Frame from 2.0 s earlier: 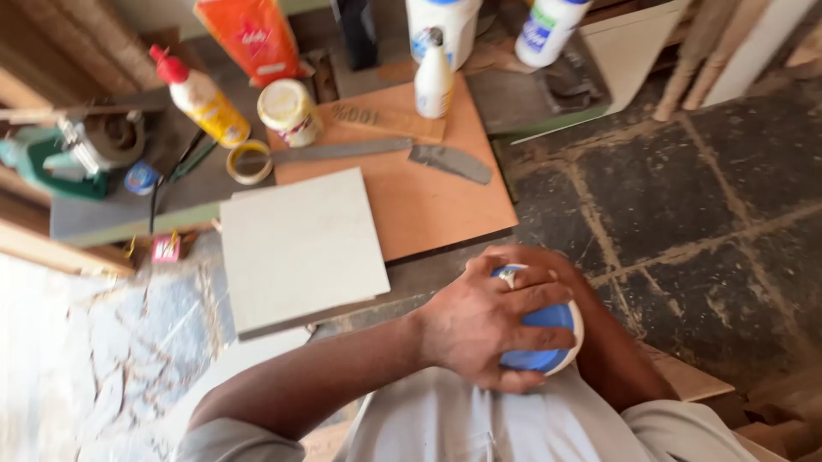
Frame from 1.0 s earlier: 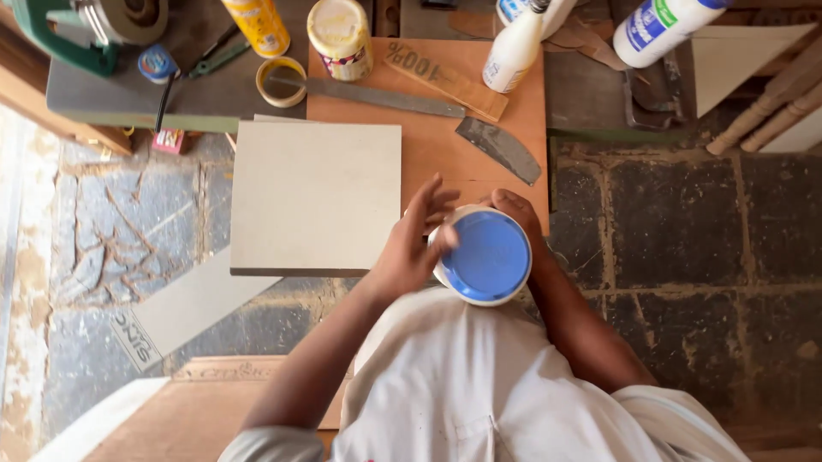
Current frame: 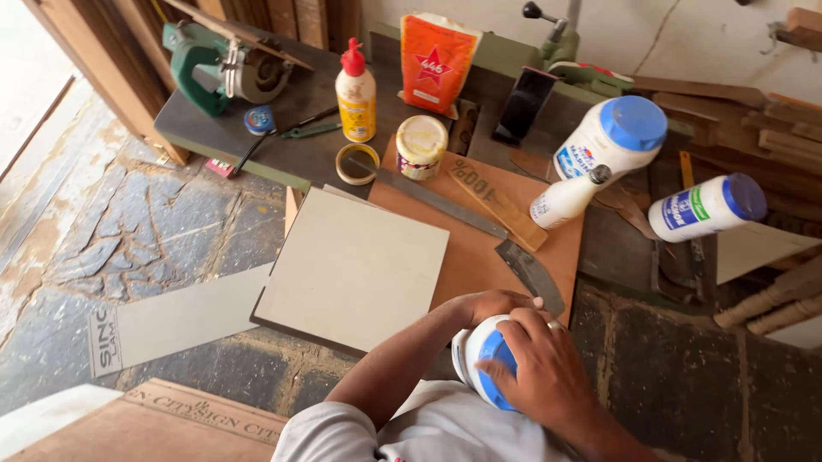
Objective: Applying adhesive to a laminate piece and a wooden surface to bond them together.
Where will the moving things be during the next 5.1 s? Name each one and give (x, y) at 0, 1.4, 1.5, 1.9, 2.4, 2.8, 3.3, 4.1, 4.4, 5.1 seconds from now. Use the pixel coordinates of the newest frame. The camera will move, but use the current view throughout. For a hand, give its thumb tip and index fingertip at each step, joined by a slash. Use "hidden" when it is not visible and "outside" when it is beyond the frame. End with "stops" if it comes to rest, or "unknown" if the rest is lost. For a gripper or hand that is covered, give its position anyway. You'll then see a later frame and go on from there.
white plastic glue jar: (482, 355) (538, 364) (542, 361) (543, 337) (513, 378) (492, 382) (465, 373) (463, 381) (469, 396) (484, 400)
blue jar lid: (506, 368) (601, 366) (607, 370) (613, 339) (582, 392) (565, 405) (515, 417) (502, 441) (506, 452) (516, 459)
left hand: (542, 299)/(549, 320) (506, 310)/(497, 315) (504, 318)/(513, 326) (490, 316)/(508, 304) (470, 329)/(509, 334) (440, 339)/(468, 304) (430, 308)/(489, 312) (444, 296)/(476, 323) (450, 319)/(471, 345) (472, 324)/(492, 350)
right hand: (480, 365)/(500, 326) (584, 377)/(597, 322) (595, 376)/(607, 328) (609, 332)/(613, 288) (557, 418)/(572, 356) (537, 415)/(568, 354) (479, 438)/(501, 382) (466, 450)/(482, 399) outside/(501, 427) (506, 435)/(532, 426)

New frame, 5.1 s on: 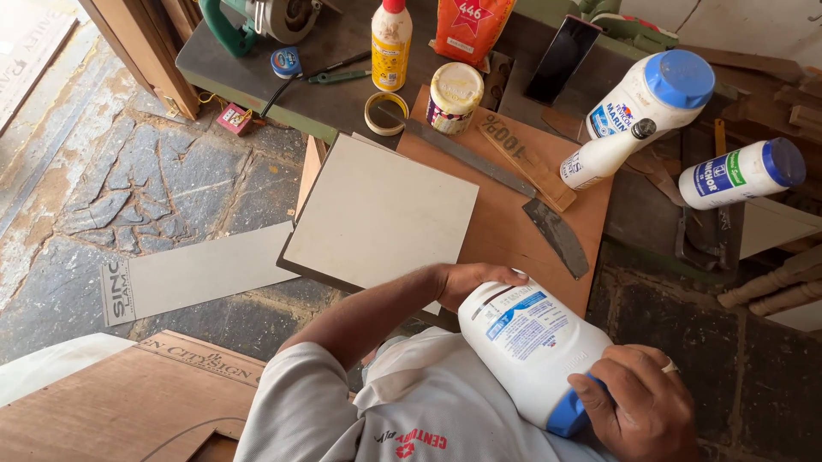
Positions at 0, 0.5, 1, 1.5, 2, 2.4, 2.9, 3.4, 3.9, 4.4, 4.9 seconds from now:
white plastic glue jar: (533, 349) (540, 348) (551, 364) (557, 370) (542, 362) (545, 360) (548, 369) (551, 373) (553, 369) (529, 345) (491, 304)
blue jar lid: (581, 400) (579, 401) (588, 417) (595, 427) (583, 412) (584, 407) (586, 426) (586, 434) (579, 421) (555, 415) (624, 221)
left hand: (525, 276)/(539, 303) (570, 308)/(562, 304) (611, 326)/(589, 325) (619, 331)/(606, 330) (612, 325)/(588, 325) (609, 319)/(586, 320) (622, 333)/(592, 326) (622, 341)/(607, 338) (633, 345)/(615, 342) (560, 301)/(569, 302) (528, 246)/(532, 264)
right hand: (572, 378)/(596, 371) (592, 344)/(618, 369) (609, 352)/(635, 391) (618, 356)/(646, 391) (596, 348)/(623, 366) (604, 356)/(627, 364) (599, 351)/(630, 377) (594, 360)/(625, 382) (597, 365)/(621, 377) (593, 368)/(628, 398) (678, 194)/(698, 205)

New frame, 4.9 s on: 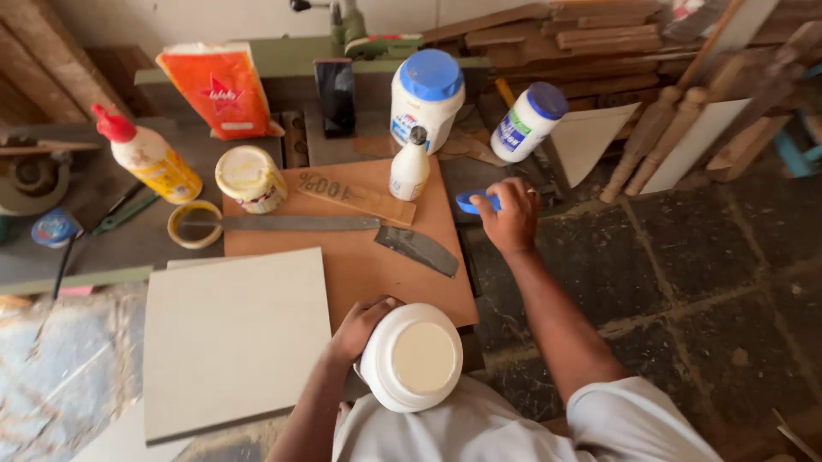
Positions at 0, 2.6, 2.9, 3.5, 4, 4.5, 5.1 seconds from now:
white plastic glue jar: (406, 358) (401, 250) stops
blue jar lid: (478, 203) (496, 168) stops
square laminate sheet, cream with grey back: (238, 344) (238, 344) (238, 344) (224, 346) (197, 373) (221, 396) outside
left hand: (393, 303)/(409, 313) (265, 413)/(272, 403) (188, 423)/(193, 413) (149, 429)/(115, 424) (103, 437)/(78, 420) outside outside
right hand: (473, 195)/(491, 195) (438, 324)/(484, 301) (424, 326)/(467, 303) (371, 363)/(379, 336) (299, 380)/(310, 356) (304, 430)/(311, 435) (148, 358)/(152, 308)

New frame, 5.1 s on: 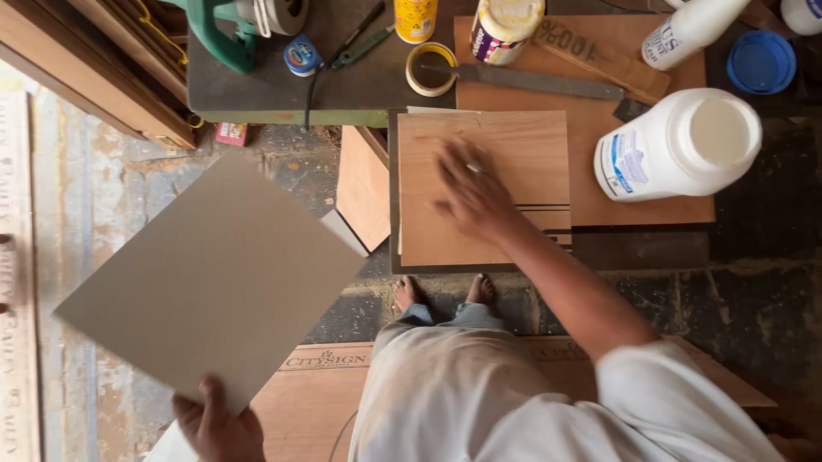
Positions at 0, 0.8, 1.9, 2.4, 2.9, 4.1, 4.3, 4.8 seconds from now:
square laminate sheet, cream with grey back: (212, 282) (190, 305) (215, 243) (224, 250) (230, 248) (261, 237) (385, 196) (491, 199)
left hand: (210, 378)/(199, 369) (197, 399)/(188, 396) (203, 346)/(195, 347) (210, 347)/(203, 344) (214, 345)/(208, 340) (241, 340)/(230, 333) (317, 287)/(313, 272) (418, 257)/(396, 234)
right hand: (433, 202)/(441, 152) (372, 198)/(377, 144) (469, 261)/(478, 221) (476, 261)/(486, 239) (475, 263)/(476, 224) (527, 215)/(544, 177) (559, 232)/(547, 189) (559, 236)/(585, 206)

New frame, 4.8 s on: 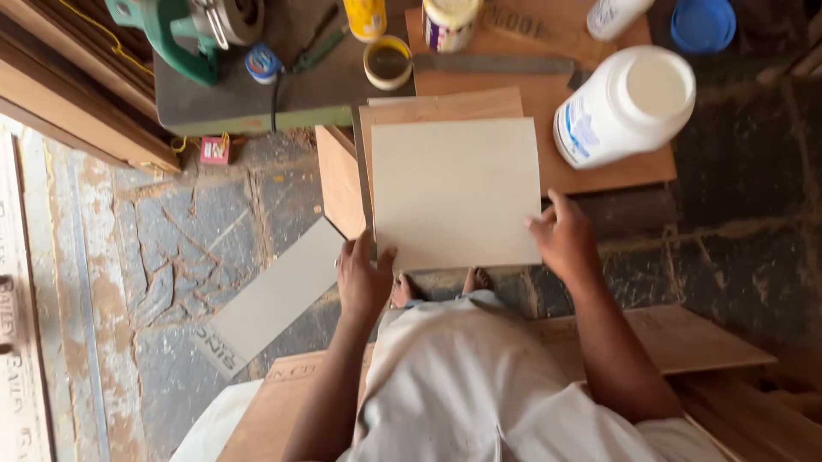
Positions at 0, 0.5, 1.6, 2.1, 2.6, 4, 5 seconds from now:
square laminate sheet, cream with grey back: (456, 194) (471, 183) (440, 198) (451, 188) (472, 170) (502, 192) (447, 198)
curved laminate scrap spreader: (578, 80) (578, 80) (578, 80) (606, 86) (631, 93) (654, 107) (481, 178)
left hand: (392, 255)/(370, 235) (355, 234)/(356, 224) (411, 219)/(404, 186) (419, 217)/(412, 185) (509, 206)/(490, 190) (614, 211)/(603, 191) (422, 290)/(388, 242)
right hand: (526, 225)/(549, 194) (586, 170)/(574, 169) (441, 178)/(450, 138) (725, 154)/(717, 154) (651, 124)/(669, 96) (711, 100)/(702, 100) (522, 209)/(512, 192)

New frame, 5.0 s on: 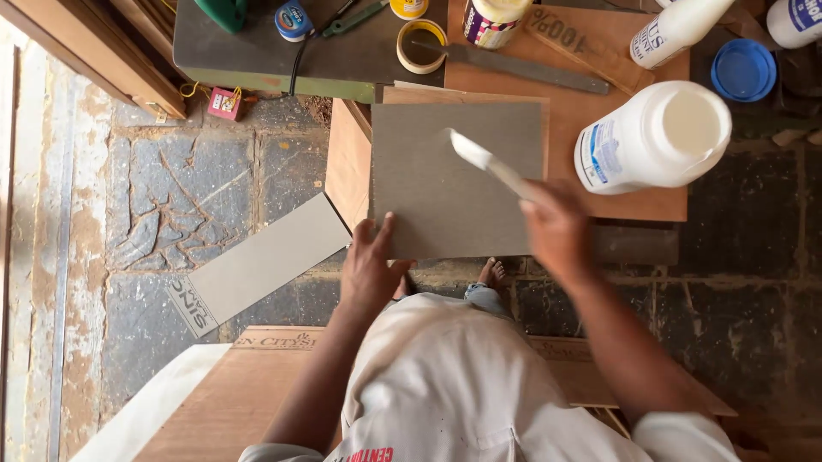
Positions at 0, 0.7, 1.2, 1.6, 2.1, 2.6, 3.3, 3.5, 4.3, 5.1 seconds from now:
blue jar lid: (744, 71) (744, 71) (758, 54) (699, 121) (710, 122) stops
square laminate sheet, cream with grey back: (456, 180) (458, 167) (447, 179) (455, 177) (465, 168) (469, 167) (453, 175) (451, 171) (449, 167) (429, 168)
curved laminate scrap spreader: (495, 167) (476, 200) (476, 200) (476, 200) (476, 200) (479, 196) (484, 200) (479, 155) (388, 191) (391, 227)
left hand: (413, 266)/(388, 212) (408, 255)/(391, 200) (414, 260)/(371, 216) (425, 255)/(380, 214) (428, 253)/(386, 210) (403, 252)/(375, 208) (391, 253)/(371, 215) (389, 254)/(368, 215) (390, 249)/(374, 236) (347, 249)/(379, 237)
right hand: (530, 204)/(524, 186) (651, 226)/(649, 208) (780, 74)/(783, 71) (767, 93)/(752, 87) (805, 81)/(803, 65) (482, 252)/(491, 203) (489, 203)/(491, 194) (472, 151)/(461, 140) (400, 184)/(388, 177) (393, 237)/(379, 226)

